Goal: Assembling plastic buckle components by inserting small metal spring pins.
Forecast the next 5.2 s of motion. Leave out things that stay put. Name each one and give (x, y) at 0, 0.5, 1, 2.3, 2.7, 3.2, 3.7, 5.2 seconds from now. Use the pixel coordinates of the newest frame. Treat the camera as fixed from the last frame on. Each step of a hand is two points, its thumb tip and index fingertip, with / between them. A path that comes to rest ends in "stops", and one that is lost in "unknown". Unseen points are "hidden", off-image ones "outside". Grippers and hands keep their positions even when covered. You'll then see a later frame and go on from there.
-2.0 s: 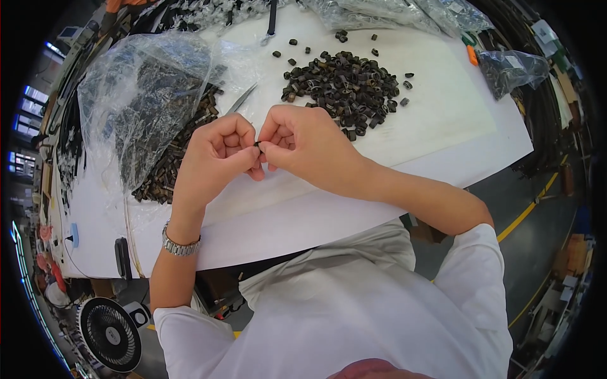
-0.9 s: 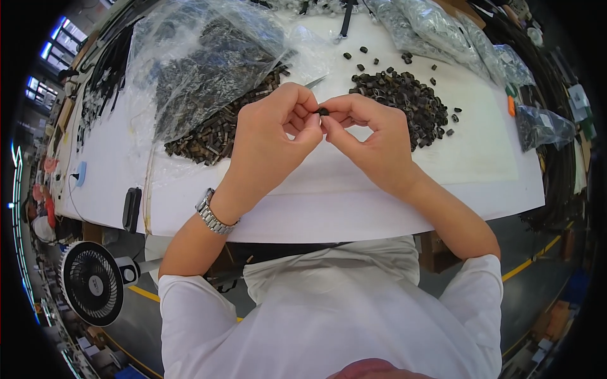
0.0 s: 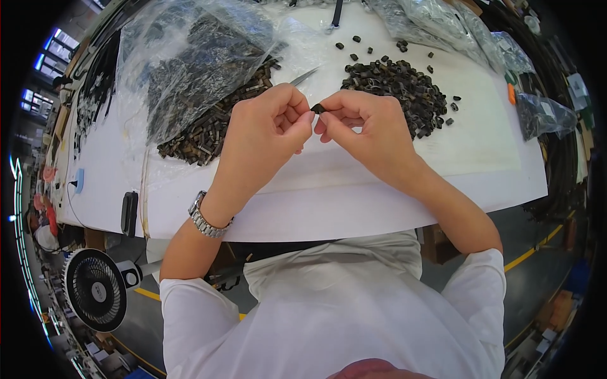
small dark buckle loop: (318, 109) (300, 111) (305, 109) (317, 104) (321, 100) hidden hidden hidden
small dark buckle loop: hidden hidden hidden hidden hidden (263, 93) (303, 93) (316, 102)
left hand: (307, 117)/(304, 116) (293, 111)/(294, 105) (296, 111)/(299, 100) (312, 100)/(316, 106) (314, 103)/(312, 103) (256, 89)/(257, 83) (290, 97)/(292, 92) (311, 111)/(309, 113)
right hand: (326, 119)/(322, 118) (311, 122)/(313, 118) (310, 122)/(315, 116) (322, 107)/(310, 114) (327, 102)/(314, 112) (377, 98)/(377, 89) (327, 109)/(322, 99) (321, 107)/(323, 116)

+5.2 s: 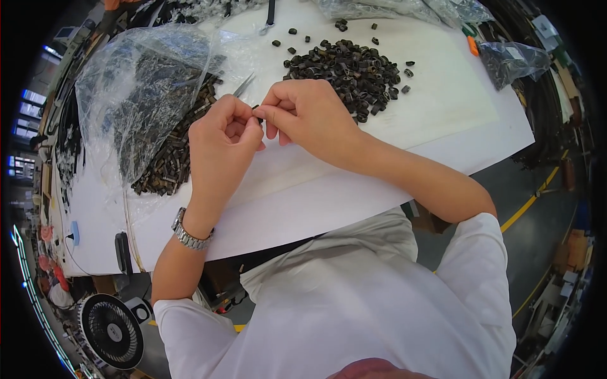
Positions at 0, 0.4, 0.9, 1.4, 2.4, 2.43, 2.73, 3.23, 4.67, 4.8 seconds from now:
small dark buckle loop: (256, 108) (254, 109) (262, 115) (267, 130) (257, 112) (258, 113) (251, 110) (254, 117) hidden hidden
left hand: (254, 119)/(253, 121) (251, 116)/(247, 118) (255, 118)/(249, 115) (262, 132)/(260, 130) (245, 112)/(256, 106) (246, 115)/(257, 108) (247, 118)/(244, 105) (248, 120)/(249, 117) (247, 98)/(244, 90) (255, 101)/(253, 99)
right hand: (262, 112)/(267, 120) (257, 106)/(257, 115) (266, 114)/(264, 118) (271, 127)/(275, 127) (269, 110)/(262, 103) (270, 113)/(261, 105) (263, 113)/(252, 104) (264, 115)/(255, 117) (247, 108)/(257, 105) (253, 98)/(265, 93)

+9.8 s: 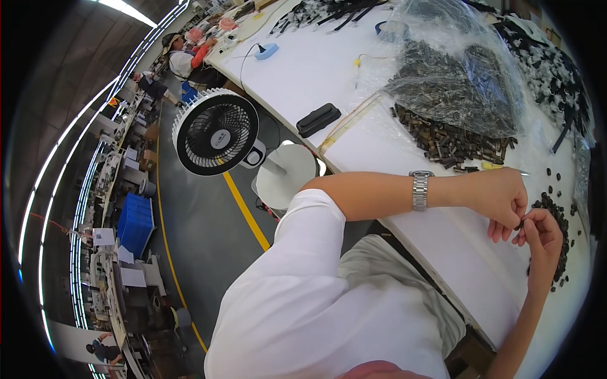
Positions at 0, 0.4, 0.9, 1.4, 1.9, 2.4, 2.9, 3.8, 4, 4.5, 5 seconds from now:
small dark buckle loop: (521, 225) (521, 216) (520, 206) (520, 196) (518, 214) (524, 204) (529, 207) (523, 205) (521, 208) (524, 206) (517, 206)
left hand: (514, 225)/(508, 229) (526, 211)/(517, 209) (525, 198)/(519, 196) (514, 192)/(515, 191) (518, 213)/(515, 208) (521, 205)/(518, 203) (529, 206)/(529, 204) (521, 204)/(522, 201) (519, 207)/(521, 205) (519, 205)/(522, 199) (510, 199)/(510, 199)
right hand: (528, 218)/(525, 220) (537, 205)/(533, 204) (531, 198)/(527, 208) (525, 202)/(520, 198) (520, 218)/(518, 214) (523, 210)/(527, 209) (529, 215)/(532, 205) (524, 216)/(520, 206) (519, 217)/(518, 210) (522, 213)/(522, 213) (519, 215)/(514, 208)

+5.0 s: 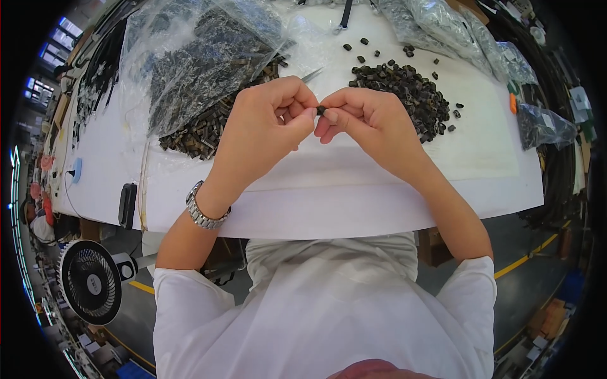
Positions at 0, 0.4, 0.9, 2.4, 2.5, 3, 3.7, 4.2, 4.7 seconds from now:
small dark buckle loop: (321, 111) (325, 105) (328, 97) hidden hidden hidden hidden hidden hidden
left hand: (305, 113)/(307, 113) (312, 106)/(313, 104) (320, 98)/(319, 99) (262, 78)/(269, 66) (261, 72)/(266, 61) (308, 85)/(313, 81) (315, 100)/(316, 102) (314, 106)/(316, 101) (309, 101)/(313, 92)
right hand: (329, 116)/(321, 115) (333, 105)/(323, 109) (339, 94)/(321, 101) (312, 147)/(304, 138) (308, 136)/(301, 128) (319, 100)/(310, 99) (332, 99)/(326, 102) (326, 103)/(321, 110) (324, 105)/(325, 109)

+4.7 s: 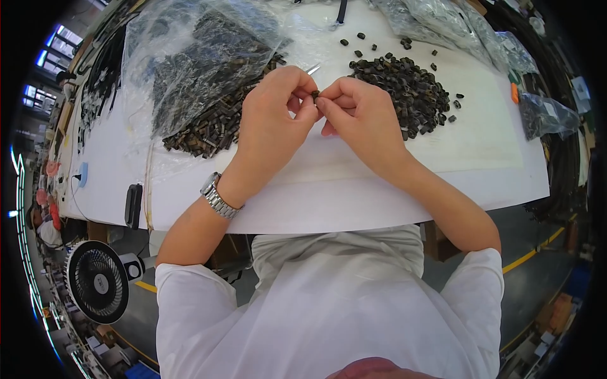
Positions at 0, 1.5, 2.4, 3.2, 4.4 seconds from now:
small dark buckle loop: (315, 96) (325, 126) (324, 107) (317, 98) (316, 98)
left hand: (307, 98)/(310, 88) (320, 128)/(316, 124) (316, 102)/(326, 103) (306, 103)/(308, 98) (310, 103)/(309, 102)
right hand: (322, 100)/(323, 104) (330, 123)/(330, 124) (334, 106)/(326, 95) (323, 106)/(317, 100) (321, 103)/(316, 105)

